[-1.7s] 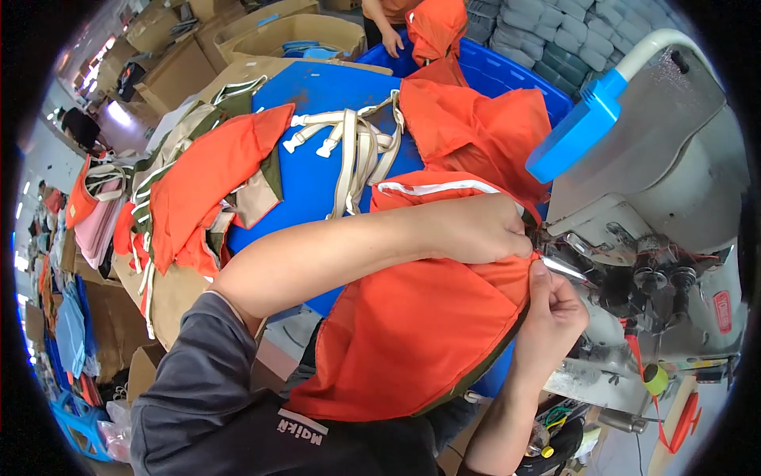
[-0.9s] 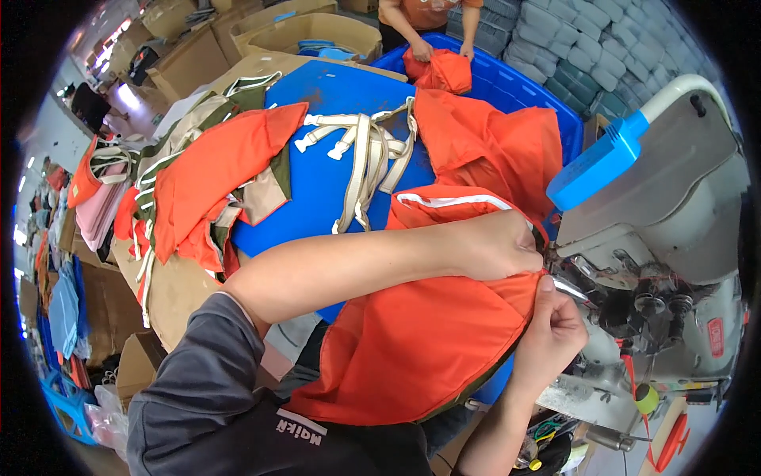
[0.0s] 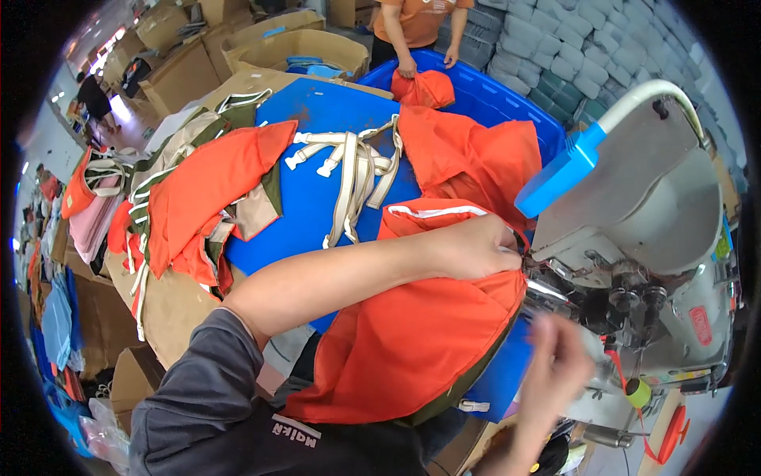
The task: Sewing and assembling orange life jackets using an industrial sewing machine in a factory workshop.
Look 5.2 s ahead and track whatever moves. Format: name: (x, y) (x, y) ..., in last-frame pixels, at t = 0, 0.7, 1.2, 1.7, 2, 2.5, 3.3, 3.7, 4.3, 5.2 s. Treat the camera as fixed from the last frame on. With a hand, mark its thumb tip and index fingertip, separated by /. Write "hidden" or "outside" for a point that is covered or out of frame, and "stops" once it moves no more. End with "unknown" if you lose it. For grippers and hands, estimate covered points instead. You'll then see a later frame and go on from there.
orange and olive fabric assembly with white zipper: (419, 321) (412, 346) (434, 292) (431, 273) (436, 274) (456, 302) (424, 324) (411, 331) (419, 329) (399, 301)
orange sewn fabric piece with cream straps: (470, 157) (470, 157) (470, 157) (470, 157) (470, 157) (470, 157) (470, 157) (433, 138) (446, 140) (442, 136)
yellow-green thread snips: hidden (546, 377) (546, 377) (546, 377) hidden hidden (352, 166) (385, 188) (377, 194) (548, 373)
left hand: (510, 261)/(508, 268) (518, 283)/(525, 227) (486, 347)/(509, 318) (506, 320)/(519, 303) (520, 329)/(521, 320) (451, 202)/(456, 207) (393, 202)/(404, 208) (381, 202)/(392, 215) (389, 206)/(396, 218) (471, 412)/(486, 387)
right hand: (549, 318)/(545, 324) (511, 331)/(518, 316) (496, 325)/(501, 308) (515, 305)/(512, 292) (531, 321)/(528, 309) (547, 373)/(557, 378) (353, 174)/(374, 162) (397, 188)/(402, 179) (395, 187)/(390, 181) (551, 372)/(561, 365)

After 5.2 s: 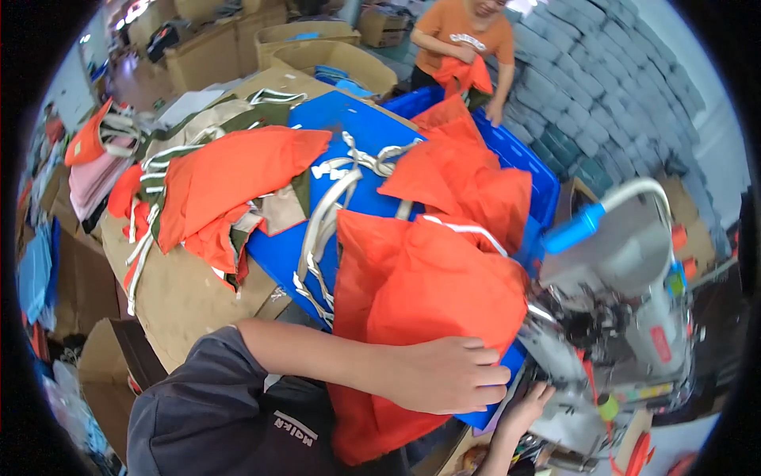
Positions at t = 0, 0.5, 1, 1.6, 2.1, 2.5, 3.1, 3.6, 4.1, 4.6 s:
orange and olive fabric assembly with white zipper: (422, 309) (424, 307) (432, 310) (428, 308) (429, 300) (448, 298) (450, 310) (450, 295) (453, 305) (450, 305)
cream plastic buckle with webbing tab: hidden hidden hidden hidden hidden hidden (480, 400) (449, 368) (436, 371) hidden
left hand: (475, 405)/(490, 383) (484, 346)/(505, 315) (481, 327)/(497, 305) (488, 339)/(505, 320) (495, 330)/(512, 307) (476, 349)/(500, 323) (449, 366)/(468, 344) (455, 357)/(489, 334) (457, 364)/(486, 337) (465, 366)/(489, 334)
right hand: (525, 389)/(535, 384) (492, 339)/(502, 325) (489, 340)/(493, 340) (475, 360)/(488, 341) (490, 348)/(496, 327) (481, 379)/(508, 353) (484, 405)/(472, 382) (450, 383)/(478, 370) (467, 373)/(498, 345) (460, 376)/(483, 347)

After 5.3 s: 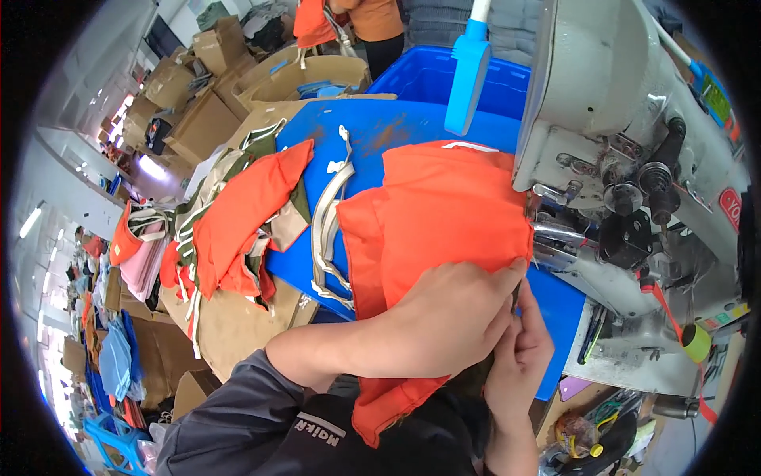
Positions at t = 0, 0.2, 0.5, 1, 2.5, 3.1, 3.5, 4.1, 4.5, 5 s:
orange and olive fabric assembly with white zipper: (434, 244) (435, 233) (448, 220) (437, 221) (440, 221) (445, 229) (446, 219) (445, 237) (443, 220) (454, 233)
left hand: (499, 309)/(522, 262) (504, 289)/(524, 255) (499, 281)/(514, 254) (507, 267)/(529, 236) (482, 295)/(515, 269) (498, 309)/(524, 276) (482, 296)/(502, 272) (508, 316)/(522, 276) (520, 298)/(526, 256) (399, 232)/(371, 217)
right hand: (504, 312)/(521, 269) (505, 298)/(521, 257) (501, 284)/(517, 242) (516, 264)/(513, 235) (532, 251)/(528, 262) (517, 311)/(522, 280) (509, 306)/(516, 274) (512, 295)/(510, 274) (523, 282)/(518, 263) (505, 311)/(505, 307)

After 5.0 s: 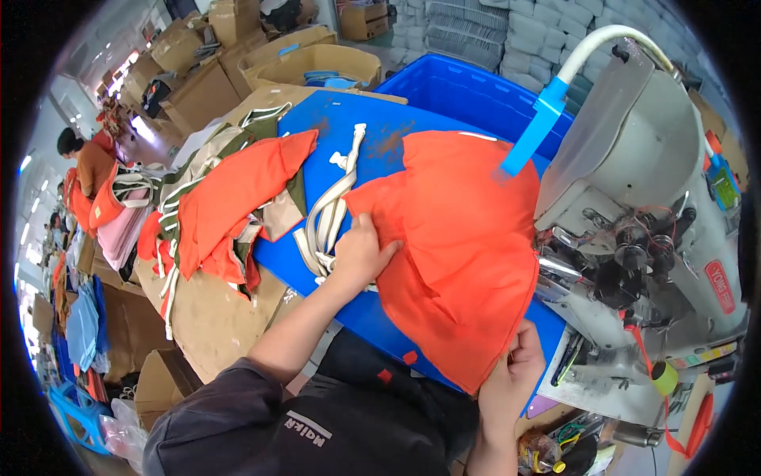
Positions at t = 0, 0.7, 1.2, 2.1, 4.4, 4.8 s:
orange and olive fabric assembly with white zipper: (452, 250) (432, 249) (422, 252) (424, 237) (431, 231) (456, 241)
left hand: (393, 240)/(367, 220) (439, 387)/(494, 301) (449, 347)/(483, 322) (466, 326)/(499, 302) (467, 307)/(509, 281) (495, 237)/(496, 262)
right hand: (496, 331)/(496, 328) (488, 343)/(492, 335) (488, 341)/(485, 335) (495, 320)/(494, 308) (503, 316)/(498, 296) (503, 304)/(493, 294)

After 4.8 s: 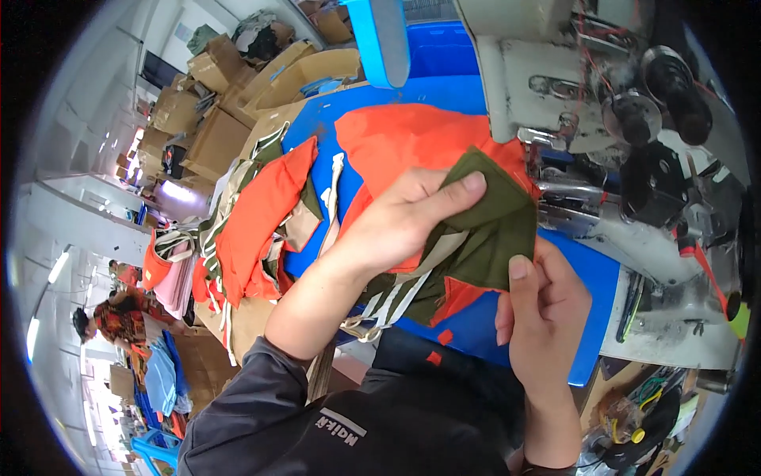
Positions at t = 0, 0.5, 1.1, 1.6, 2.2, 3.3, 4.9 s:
orange and olive fabric assembly with white zipper: (434, 196) (421, 194) (410, 194) (406, 191) (402, 191) stops
left hand: (476, 177)/(498, 207) (498, 239)/(508, 207) (496, 256)/(525, 206) (507, 251)/(531, 213) (516, 248)/(521, 231) (513, 254)/(524, 225) (508, 204)/(523, 180)
right hand: (515, 256)/(502, 247) (515, 260)/(502, 250) (531, 259)/(523, 249) (534, 234)/(525, 229) (541, 230)/(538, 231) (556, 211)/(543, 245) unknown

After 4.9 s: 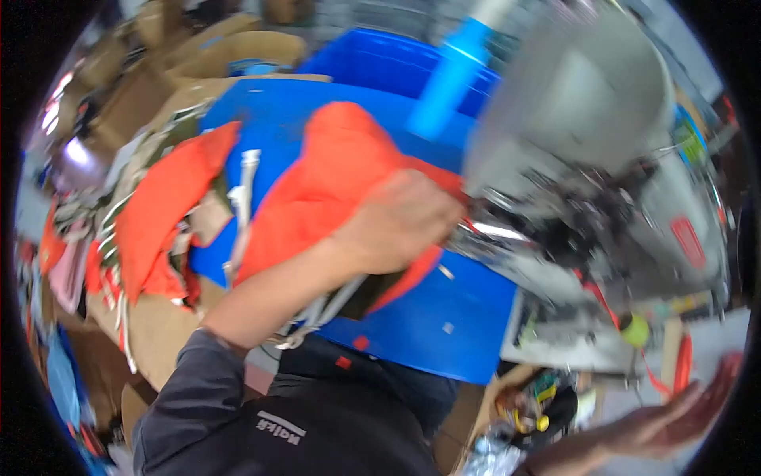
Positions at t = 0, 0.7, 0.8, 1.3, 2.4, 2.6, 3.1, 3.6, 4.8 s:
orange and olive fabric assembly with white zipper: (339, 202) (365, 195) (363, 193) (360, 195) (364, 191) stops
left hand: (439, 231)/(458, 213) (342, 250)/(368, 200) stops
right hand: (697, 386)/(721, 373) (486, 361)/(507, 361) (487, 357)/(513, 362) (478, 364)/(505, 362) (463, 382)/(479, 377) stops

